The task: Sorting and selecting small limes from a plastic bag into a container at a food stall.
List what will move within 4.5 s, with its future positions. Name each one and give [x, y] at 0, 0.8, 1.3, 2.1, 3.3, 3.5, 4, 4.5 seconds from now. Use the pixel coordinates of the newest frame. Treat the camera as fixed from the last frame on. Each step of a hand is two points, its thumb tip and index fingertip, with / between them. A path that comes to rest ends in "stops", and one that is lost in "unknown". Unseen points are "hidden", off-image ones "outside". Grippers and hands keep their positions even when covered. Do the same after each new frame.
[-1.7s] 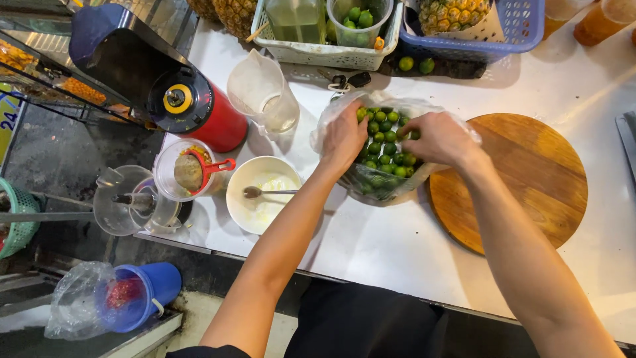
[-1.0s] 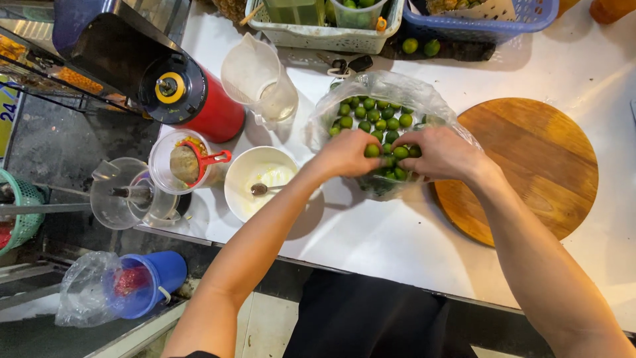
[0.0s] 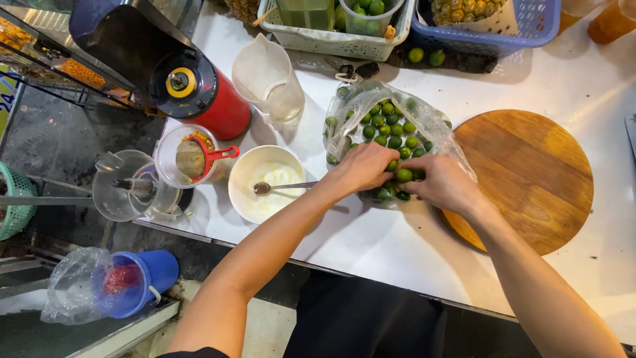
clear plastic bag of limes: [390, 142] [390, 155] [390, 155] [387, 141] [386, 141] [382, 141] [376, 146] [376, 150]
handful of small limes: [391, 165] [376, 109] outside hidden hidden hidden hidden hidden
handful of small limes: [405, 175] [432, 116] outside hidden hidden hidden hidden hidden
left hand: [389, 174]/[392, 163] [403, 107]/[399, 100] [366, 7]/outside [386, 170]/[387, 171] [367, 155]/[364, 149] [363, 139]/[369, 143] [357, 127]/[349, 128] [362, 145]/[358, 135]
right hand: [403, 188]/[401, 169] [419, 134]/[411, 115] outside [390, 187]/[391, 180] [405, 149]/[411, 143] [399, 156]/[403, 140] [392, 106]/[393, 97] [388, 126]/[381, 110]

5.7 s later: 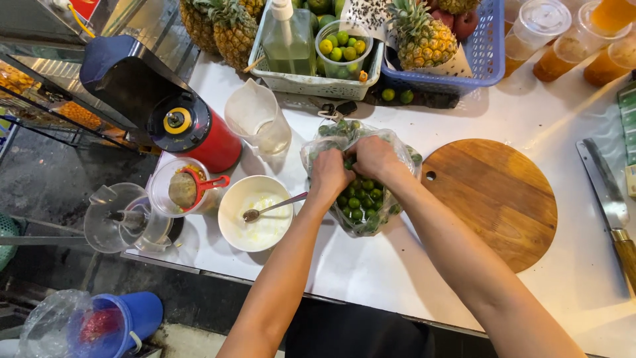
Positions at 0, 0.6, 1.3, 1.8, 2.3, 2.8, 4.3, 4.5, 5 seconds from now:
handful of small limes: hidden [347, 155] [328, 39] [349, 30] [354, 34] [355, 32] [355, 32] [355, 32] hidden
small yellowish lime: hidden hidden hidden hidden [329, 52] [329, 52] [346, 43] [344, 40] hidden
left hand: [352, 173]/[347, 161] [352, 168]/[350, 155] [338, 50]/[330, 37] [358, 48]/[350, 26] [351, 29]/[349, 25] [338, 46]/[335, 34] [346, 49]/[351, 28] [347, 50]/[351, 25] [371, 139]/[372, 129]
right hand: [358, 169]/[345, 157] [366, 165]/[361, 160] [340, 43]/[339, 29] [366, 22]/[365, 19] [394, 78]/[391, 70] [376, 111]/[375, 106] [368, 167]/[360, 155] [367, 172]/[360, 158] [396, 179]/[392, 169]

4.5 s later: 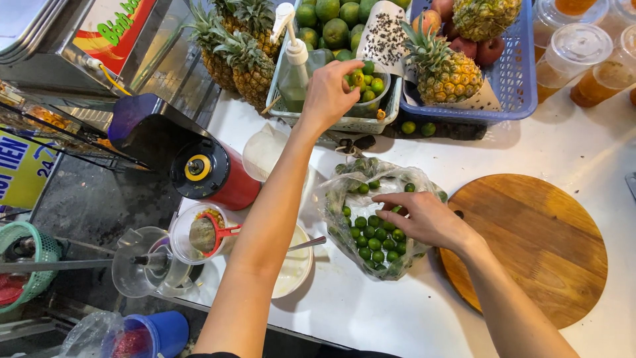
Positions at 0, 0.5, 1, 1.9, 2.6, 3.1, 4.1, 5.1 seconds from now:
clear plastic bag of limes: [380, 221] [387, 221] [382, 216] [401, 216] stops
ripe pineapple: [449, 77] [449, 77] [448, 75] [447, 72] [462, 72] [456, 75] outside [305, 1]
left hand: [358, 88]/[361, 64] [384, 182]/[385, 171] [384, 278]/[369, 274] [394, 215]/[389, 204] [449, 112]/[444, 96] [453, 116]/[451, 104] [466, 120]/[465, 101] [448, 99]/[451, 100]
right hand: [380, 215]/[373, 199] [413, 219]/[408, 208] [410, 253]/[406, 242] [439, 88]/[463, 41] [454, 78]/[461, 52] [451, 60]/[473, 37] outside [504, 31]/[492, 25]

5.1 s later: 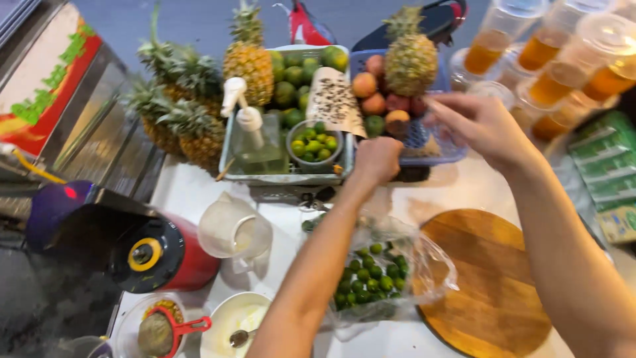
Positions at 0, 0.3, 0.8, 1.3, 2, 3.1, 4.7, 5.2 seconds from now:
lightly speckled flypaper sheet: [419, 149] [426, 148] [422, 141] [417, 139] [427, 124] [510, 179] [518, 185] [518, 185]
left hand: [395, 156]/[397, 156] [403, 144]/[407, 141] [396, 141]/[397, 137] [395, 140]/[395, 134] [391, 123]/[369, 102] [394, 129]/[377, 110] [420, 309]/[420, 290] [417, 304]/[418, 287]
right hand: [437, 110]/[425, 102] [493, 174]/[482, 168] [437, 138]/[433, 136] [427, 128]/[428, 126] [458, 105]/[457, 104] [566, 173]/[563, 171] unknown

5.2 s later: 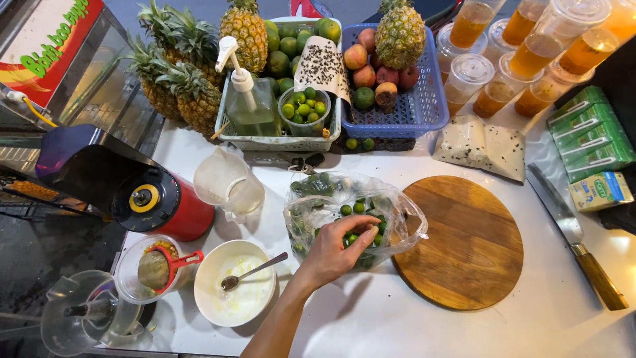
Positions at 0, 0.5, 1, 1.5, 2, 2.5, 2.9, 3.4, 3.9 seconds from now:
densely speckled flypaper sheet: [322, 66] [322, 66] [322, 66] [322, 66] [322, 66] [322, 67] [332, 51] [317, 22] [329, 31]
clear plastic cup: hidden hidden [395, 87] [419, 96] [413, 97] [410, 100] [412, 98] [402, 92] [367, 98]
left hand: [373, 233]/[377, 222] [376, 207]/[376, 193] [373, 210]/[373, 196] [354, 218]/[356, 206] [341, 182]/[340, 172] [306, 72]/[296, 68] [320, 33]/[319, 20] [276, 9]/[272, 6] [295, 3]/[304, 7]

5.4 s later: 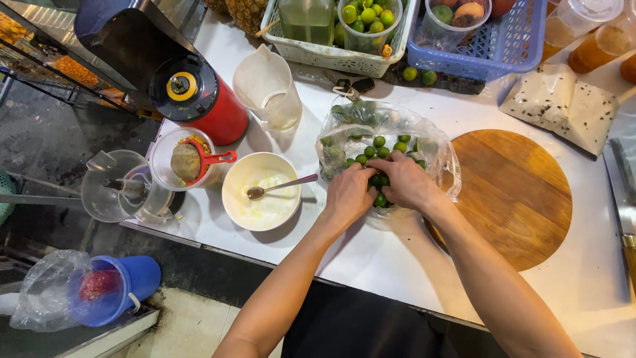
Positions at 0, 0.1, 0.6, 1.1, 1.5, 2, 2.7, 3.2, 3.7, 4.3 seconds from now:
clear plastic bag of limes: [386, 162] [383, 161] [381, 159] [378, 154] [380, 153] [378, 154] [379, 156] [373, 160] [379, 163] [379, 168]
handful of small limes: hidden hidden [387, 165] [425, 123] outside [432, 42] stops
handful of small limes: hidden hidden hidden hidden hidden hidden hidden [354, 152] [365, 150] outside
left hand: [372, 189]/[375, 174] [371, 187]/[371, 173] [368, 187]/[369, 171] [370, 186]/[374, 168] [373, 187]/[376, 168] [373, 187]/[375, 169] [381, 168]/[378, 152] [350, 137]/[341, 128] [357, 141]/[361, 138] outside
right hand: [387, 189]/[369, 162] [386, 188]/[373, 162] [387, 174]/[381, 155] [431, 119]/[409, 108] outside [449, 32]/[434, 20] [427, 37]/[431, 21] [385, 152]/[376, 134] [379, 171]/[372, 147] [374, 169]/[367, 153]

